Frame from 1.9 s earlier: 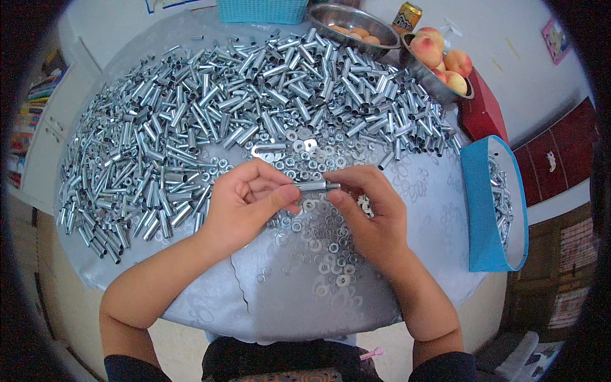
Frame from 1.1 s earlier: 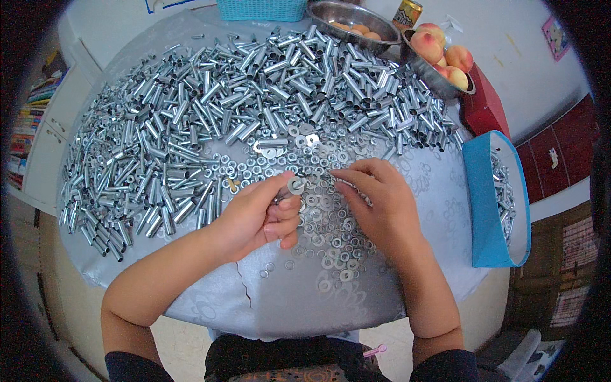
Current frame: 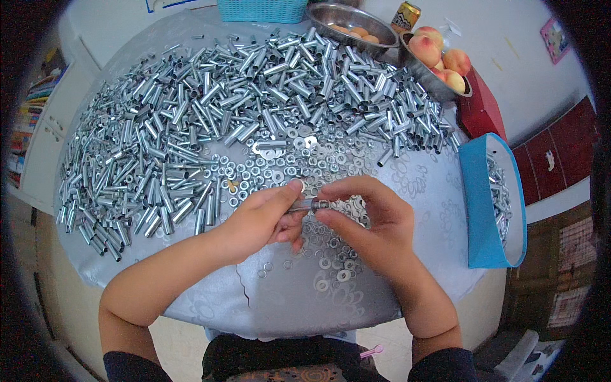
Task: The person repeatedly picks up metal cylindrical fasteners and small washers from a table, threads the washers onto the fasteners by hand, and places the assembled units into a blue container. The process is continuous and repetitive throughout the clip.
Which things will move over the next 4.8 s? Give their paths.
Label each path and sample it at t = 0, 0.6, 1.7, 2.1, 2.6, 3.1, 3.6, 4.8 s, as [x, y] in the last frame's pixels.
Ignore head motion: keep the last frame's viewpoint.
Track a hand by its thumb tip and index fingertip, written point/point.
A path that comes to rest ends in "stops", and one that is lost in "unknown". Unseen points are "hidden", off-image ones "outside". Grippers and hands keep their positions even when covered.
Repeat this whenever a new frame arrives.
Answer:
steel sleeve anchor bolt: [305, 204] [299, 205] [297, 204] [298, 205] [305, 210] [304, 205] [305, 208] [309, 218]
steel hex nut: hidden hidden hidden hidden [335, 209] [328, 205] [329, 204] [326, 221]
left hand: [298, 180]/[296, 214] [295, 175]/[290, 215] [295, 179]/[280, 217] [297, 179]/[280, 218] [300, 181]/[289, 219] [297, 179]/[284, 218] [299, 179]/[286, 220] [305, 185]/[298, 228]
right hand: [325, 218]/[327, 191] [316, 225]/[320, 174] [343, 229]/[338, 211] [341, 227]/[337, 210] [339, 223]/[339, 198] [332, 217]/[335, 193] [331, 217]/[334, 193] [333, 235]/[337, 205]

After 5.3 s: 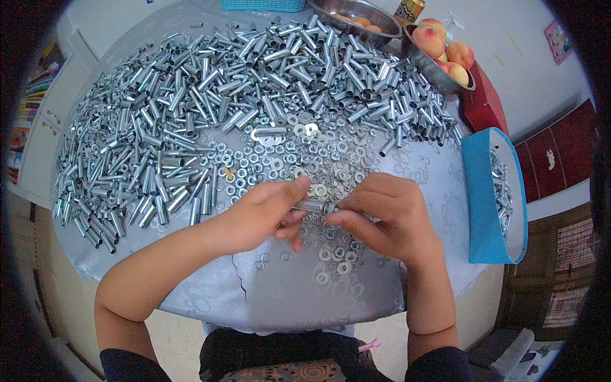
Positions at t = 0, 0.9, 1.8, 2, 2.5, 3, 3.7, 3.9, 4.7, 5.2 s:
steel sleeve anchor bolt: [311, 206] [310, 206] [310, 231] [315, 223] [512, 151] hidden hidden hidden hidden hidden
threaded steel bolt: hidden hidden hidden hidden hidden hidden hidden hidden [329, 188] [336, 175]
left hand: [305, 175]/[294, 218] [307, 177]/[294, 219] [299, 238]/[279, 228] [294, 236]/[294, 219] [301, 215]/[318, 200] [206, 99]/[207, 70] [210, 181]/[211, 153] [217, 176]/[215, 154] [251, 144]/[252, 111] [258, 147]/[263, 128]
right hand: [331, 226]/[337, 193] [329, 226]/[341, 206] [313, 203]/[339, 240] [315, 199]/[345, 233] [519, 161]/[504, 157] [360, 162]/[357, 179] [315, 220]/[319, 215] [312, 222]/[315, 213] [326, 206]/[331, 195] [331, 190]/[338, 175]

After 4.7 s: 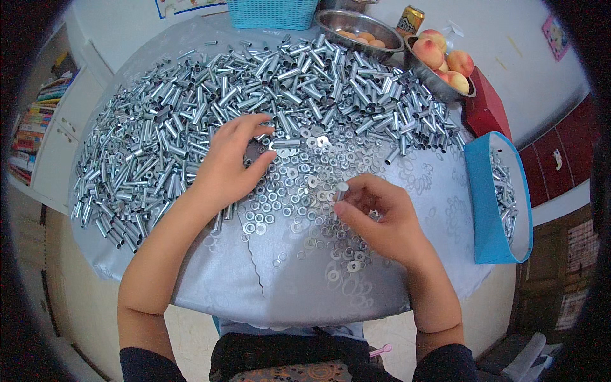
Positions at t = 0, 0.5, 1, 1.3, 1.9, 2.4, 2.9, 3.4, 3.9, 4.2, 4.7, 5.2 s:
steel anchor sleeve: [286, 144] [290, 145] [313, 208] [318, 207] [309, 190] [314, 180] [309, 175] [323, 187] [300, 189] [304, 192] [304, 193] [311, 195]
threaded steel bolt: [341, 192] [347, 181] [349, 190] [341, 193] [335, 196] [330, 198] [326, 185] [347, 186] hidden hidden hidden hidden
flat steel washer: hidden hidden hidden hidden hidden hidden [340, 183] [340, 187] [312, 190] [316, 194] [320, 196] [324, 197]
left hand: [271, 155]/[272, 125] [277, 158]/[281, 140] [312, 214]/[323, 175] [314, 219]/[325, 171] [309, 200]/[324, 173] [299, 173]/[309, 164] [292, 168]/[301, 167] [306, 173]/[310, 203] [304, 177]/[282, 203] [307, 180]/[287, 206] [307, 180]/[287, 207] [308, 181]/[292, 209]
right hand: [339, 208]/[343, 199] [343, 194]/[349, 181] [350, 195]/[362, 168] [341, 205]/[346, 181] [342, 210]/[342, 191] [341, 206]/[338, 191] [340, 197]/[341, 177] [338, 199]/[339, 175] [335, 217]/[331, 196] [334, 214]/[337, 208] [339, 226]/[341, 215] [344, 213]/[341, 194]

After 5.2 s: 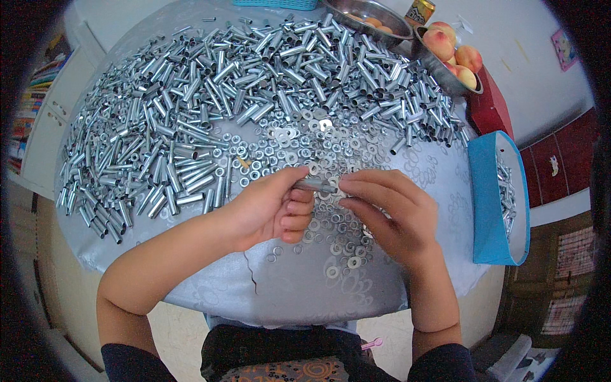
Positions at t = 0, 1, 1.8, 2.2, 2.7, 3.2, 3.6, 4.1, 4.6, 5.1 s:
steel anchor sleeve: [311, 183] [305, 185] [313, 190] [318, 194] [313, 190] [317, 197] [316, 195] [316, 199] [320, 205] [323, 206]
flat steel washer: [325, 186] hidden [326, 196] [333, 199] [327, 197] [331, 203] [329, 203] [330, 206] [333, 214] [336, 212]
steel hex nut: hidden hidden [337, 200] [342, 202] [335, 201] [339, 206] [336, 206] [336, 208] [337, 217] [342, 213]
left hand: [307, 168]/[289, 198] [308, 168]/[286, 198] [310, 168]/[287, 202] [305, 165]/[298, 206] [300, 159]/[298, 203] [305, 166]/[298, 208] [306, 167]/[297, 209] [307, 167]/[297, 209] [311, 171]/[296, 214] [312, 173]/[298, 217]
right hand: [348, 205]/[346, 184] [359, 232]/[353, 212] [346, 212]/[346, 193] [340, 214]/[348, 191] [340, 224]/[341, 187] [336, 224]/[338, 191] [333, 226]/[339, 196] [336, 223]/[342, 198] [343, 208]/[350, 192] [332, 221]/[341, 207]

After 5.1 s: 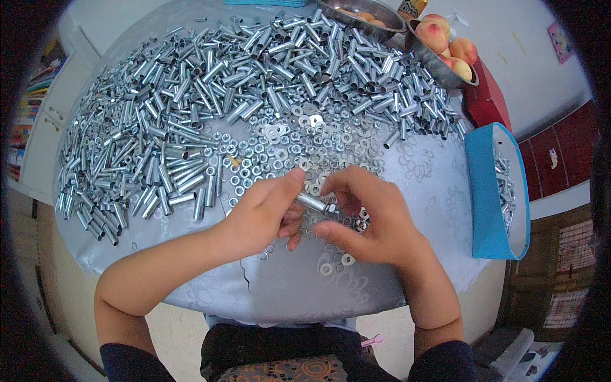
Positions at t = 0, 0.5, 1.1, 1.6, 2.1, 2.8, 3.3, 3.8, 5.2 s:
steel anchor sleeve: [312, 202] [308, 227] hidden hidden hidden hidden hidden hidden hidden
steel anchor sleeve: hidden hidden hidden hidden hidden hidden hidden [237, 184] [288, 196]
left hand: [300, 169]/[288, 214] [300, 224]/[280, 217] [302, 218]/[292, 219] [237, 133]/[230, 128] [196, 144]/[202, 136] [219, 144]/[221, 136] [216, 185]/[198, 170] [238, 204]/[230, 186] [309, 206]/[308, 197]
right hand: [322, 218]/[331, 203] [321, 200]/[333, 246] [523, 151]/[501, 140] [357, 153]/[362, 154] [344, 172]/[349, 168] [337, 182]/[340, 176] [331, 189]/[334, 182] [321, 212]/[318, 194] [331, 207]/[315, 172]

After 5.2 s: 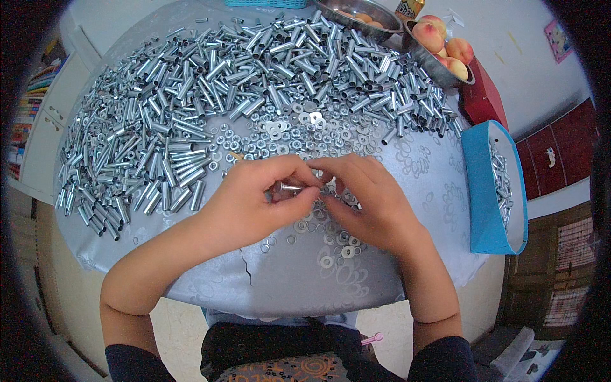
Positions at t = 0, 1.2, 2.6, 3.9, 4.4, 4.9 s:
steel anchor sleeve: [289, 189] [291, 158] [310, 171] [295, 163] [300, 164] [301, 166]
left hand: [310, 198]/[308, 190] [286, 152]/[294, 154] [301, 165]/[306, 161] [289, 151]/[292, 154] [293, 157]/[295, 156] [294, 160]/[297, 158]
right hand: [331, 200]/[316, 165] [336, 207]/[335, 156] [323, 177]/[319, 165] [317, 228]/[313, 215] [327, 230]/[318, 212] [321, 226]/[320, 213]

